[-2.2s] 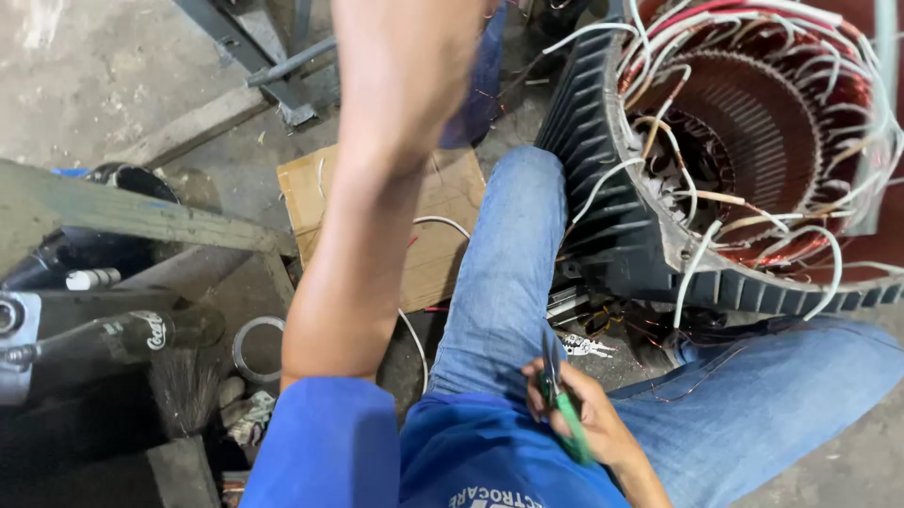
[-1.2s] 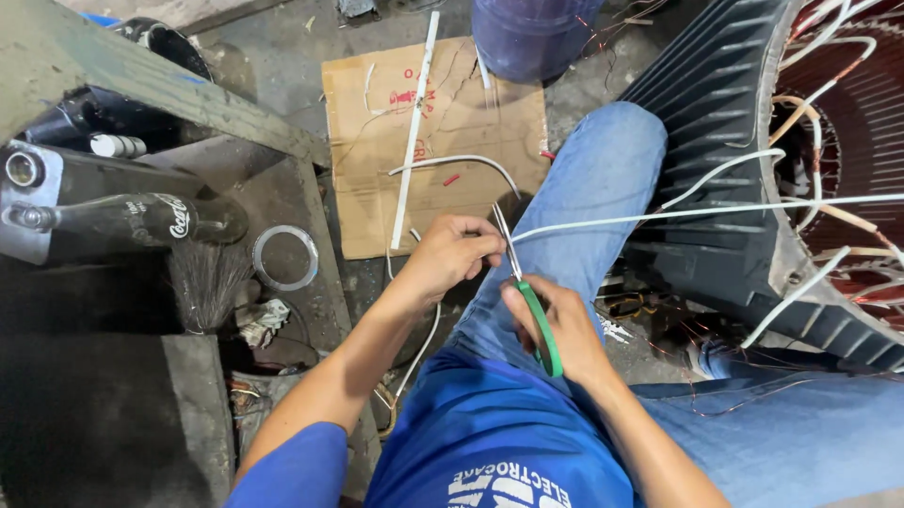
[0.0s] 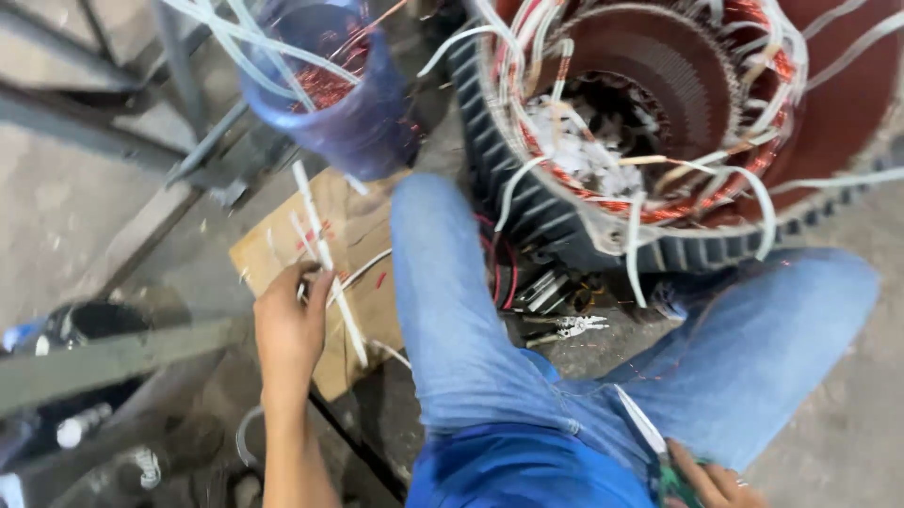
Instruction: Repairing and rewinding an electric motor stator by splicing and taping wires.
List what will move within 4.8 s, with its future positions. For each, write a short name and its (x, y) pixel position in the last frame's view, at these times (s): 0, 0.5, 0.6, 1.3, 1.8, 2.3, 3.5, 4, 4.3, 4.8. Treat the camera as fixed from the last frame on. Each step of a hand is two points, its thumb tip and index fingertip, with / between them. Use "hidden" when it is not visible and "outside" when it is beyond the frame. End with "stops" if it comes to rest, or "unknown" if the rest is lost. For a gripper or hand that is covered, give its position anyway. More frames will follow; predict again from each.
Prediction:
green-handled scissors: (661, 454) (705, 472) (716, 477) outside stops
long white insulating sleeve: (840, 181) (590, 342) (549, 369) (674, 116) outside outside outside outside outside outside
left hand: (330, 275)/(312, 264) (810, 421)/(782, 447) outside outside outside (901, 223)/outside outside/(890, 220) (895, 236)/(891, 224) outside outside
right hand: (665, 495)/(669, 442) (676, 483)/(664, 415) (664, 458)/(662, 388) (820, 473)/(778, 468) outside outside outside outside outside outside

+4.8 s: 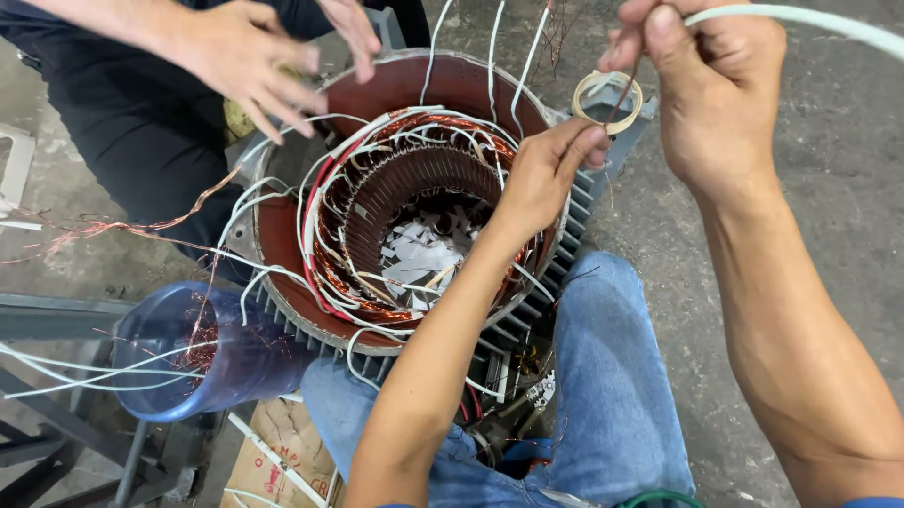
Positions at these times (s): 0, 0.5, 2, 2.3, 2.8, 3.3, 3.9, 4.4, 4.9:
long white insulating sleeve: (798, 17) hidden (742, 174) (694, 128) (696, 128) (596, 245) (573, 59) (568, 79) (650, 66)
bunch of copper lead wires: (629, 82) (647, 41) (609, 80) (600, 51) (536, 31) (542, 25) (555, 54) (547, 64) (558, 48)
left hand: (599, 135)/(606, 146) (625, 85)/(627, 67) (572, 167)/(576, 142) (577, 163)/(580, 153) (557, 161)/(553, 158) (564, 157)/(554, 135) (555, 150)/(557, 137) (553, 161)/(554, 133) (567, 162)/(566, 139)

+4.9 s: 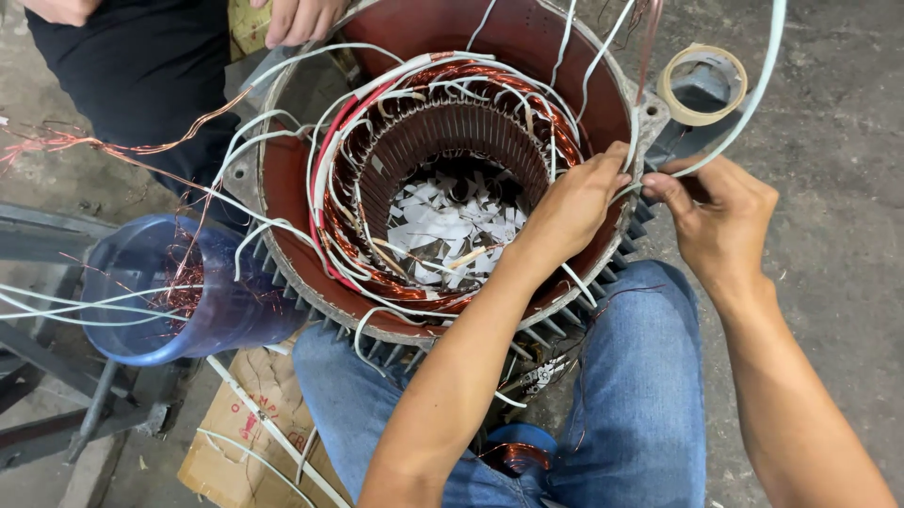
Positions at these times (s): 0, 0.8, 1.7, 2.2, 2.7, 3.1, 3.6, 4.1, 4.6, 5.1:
long white insulating sleeve: (760, 85) (703, 147) outside outside outside outside (689, 405) outside stops
bunch of copper lead wires: (648, 42) (757, 48) (790, 35) (700, 24) (600, 82) (500, 263) (387, 271) (303, 409) (249, 389) (242, 415)
left hand: (626, 176)/(628, 149) (634, 197)/(639, 183) (614, 202)/(612, 192) (610, 192)/(602, 182) (618, 114)/(630, 101) (499, 248)/(510, 241) (402, 272)/(434, 265) (240, 415)/(285, 379) (219, 411)/(265, 365) (205, 434)/(207, 418)
right hand: (647, 175)/(662, 175) (655, 171)/(659, 145) outside outside unknown

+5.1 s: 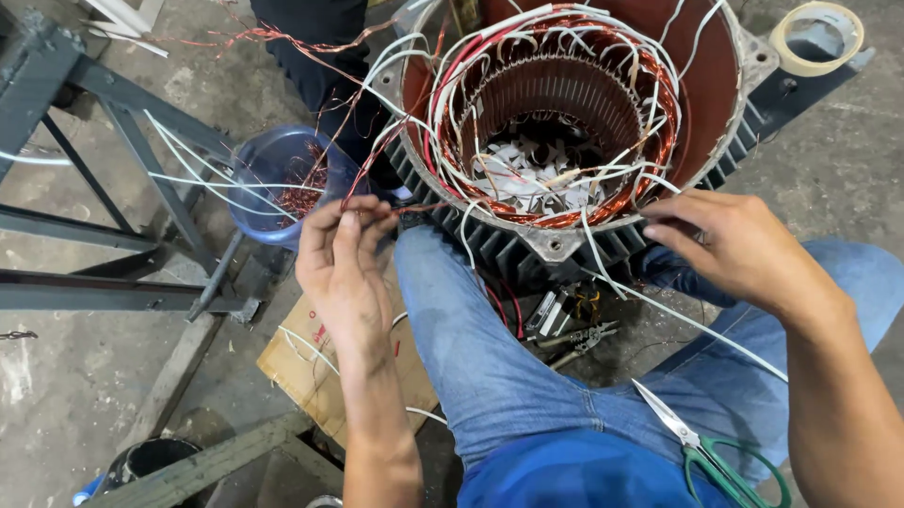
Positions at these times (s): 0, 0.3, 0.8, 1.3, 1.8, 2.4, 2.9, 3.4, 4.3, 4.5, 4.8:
bunch of copper lead wires: (379, 212) (444, 278) (494, 355) (554, 341) (549, 329) (561, 336) (564, 349) (567, 346) (563, 368) stops
left hand: (349, 216)/(353, 204) (379, 304)/(383, 296) (450, 430)/(446, 422) (491, 372)/(506, 359) (535, 348)/(553, 349) (544, 361)/(562, 363) (547, 373)/(571, 369) (546, 379)/(570, 378) (543, 395)/(558, 405) (538, 401)/(552, 409) (546, 403)/(563, 412)
right hand: (651, 238)/(646, 214) (605, 276)/(598, 262) (607, 272)/(581, 278) (588, 280)/(573, 294) (590, 313)/(564, 291) (594, 320)/(568, 306) (609, 334)/(567, 322) (591, 339)/(568, 333) (566, 370)/(548, 366) (562, 360)/(540, 360) (570, 365)/(544, 369)

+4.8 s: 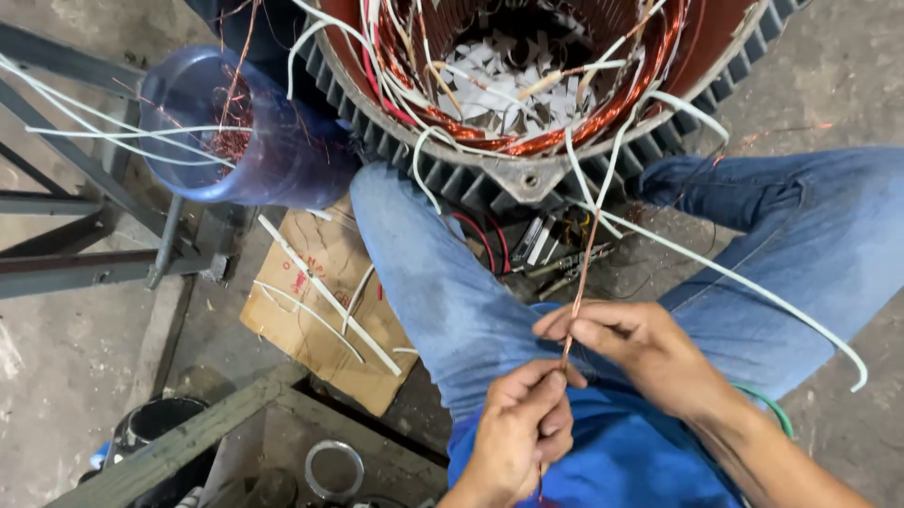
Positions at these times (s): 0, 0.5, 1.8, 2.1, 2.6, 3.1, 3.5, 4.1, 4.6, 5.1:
bunch of copper lead wires: (572, 327) (563, 369) (533, 386) (512, 383) (465, 448) (457, 442) (455, 440) (511, 357) (551, 326) (516, 386)
left hand: (555, 372)/(574, 379) (543, 405)/(567, 417) (486, 453)/(513, 470) (474, 454)/(493, 453) (442, 469)/(448, 481) (433, 468)/(439, 471) (430, 460)/(448, 481) (477, 453)/(477, 467) (495, 457)/(496, 489) (473, 468)/(474, 501)
right hand: (580, 329)/(551, 333) (577, 340)/(563, 345) (532, 404)/(524, 396) (517, 382)/(510, 375) (462, 483)/(428, 455) (452, 462)/(446, 445) (457, 462)/(426, 448) (496, 454)/(469, 433) (539, 416)/(506, 396) (559, 408)/(520, 383)

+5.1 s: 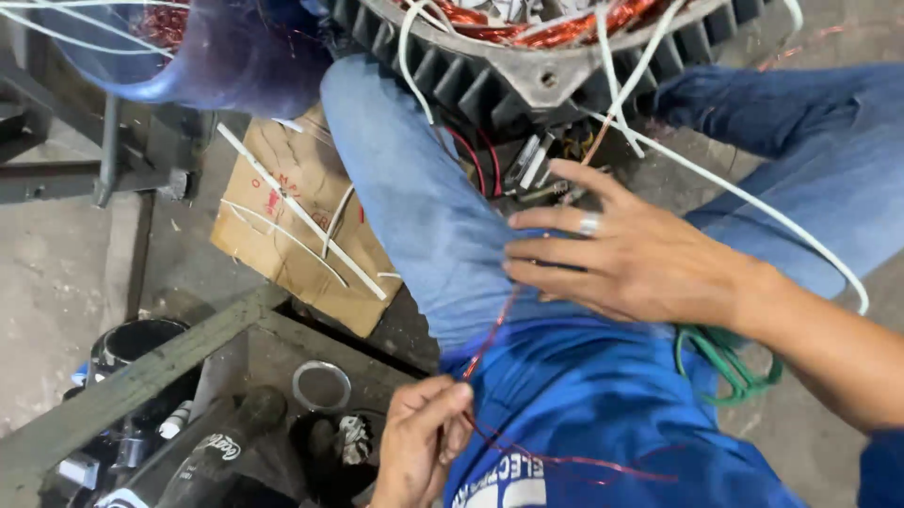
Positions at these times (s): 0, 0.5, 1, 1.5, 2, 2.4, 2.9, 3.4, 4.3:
long white insulating sleeve: (756, 200) (756, 200) (756, 200) (741, 159) (830, 181) stops
bunch of copper lead wires: (506, 308) (501, 352) (547, 239) (550, 236) (553, 235) (579, 179) (584, 188) (576, 168) (628, 123)
left hand: (458, 387)/(459, 418) (484, 394)/(488, 427) (482, 351)/(489, 363) (591, 118)/(600, 119) (477, 150)/(483, 146) (593, 173)/(609, 163) (594, 184)/(607, 174) (598, 159)/(605, 146) (644, 113)/(661, 104)
right hand: (554, 327)/(513, 301) (514, 361)/(492, 341) (538, 339)/(504, 320) (743, 204)/(724, 162) (766, 101)/(742, 58) (693, 89)/(641, 66) (701, 74)/(657, 47) (677, 95)/(633, 74) outside

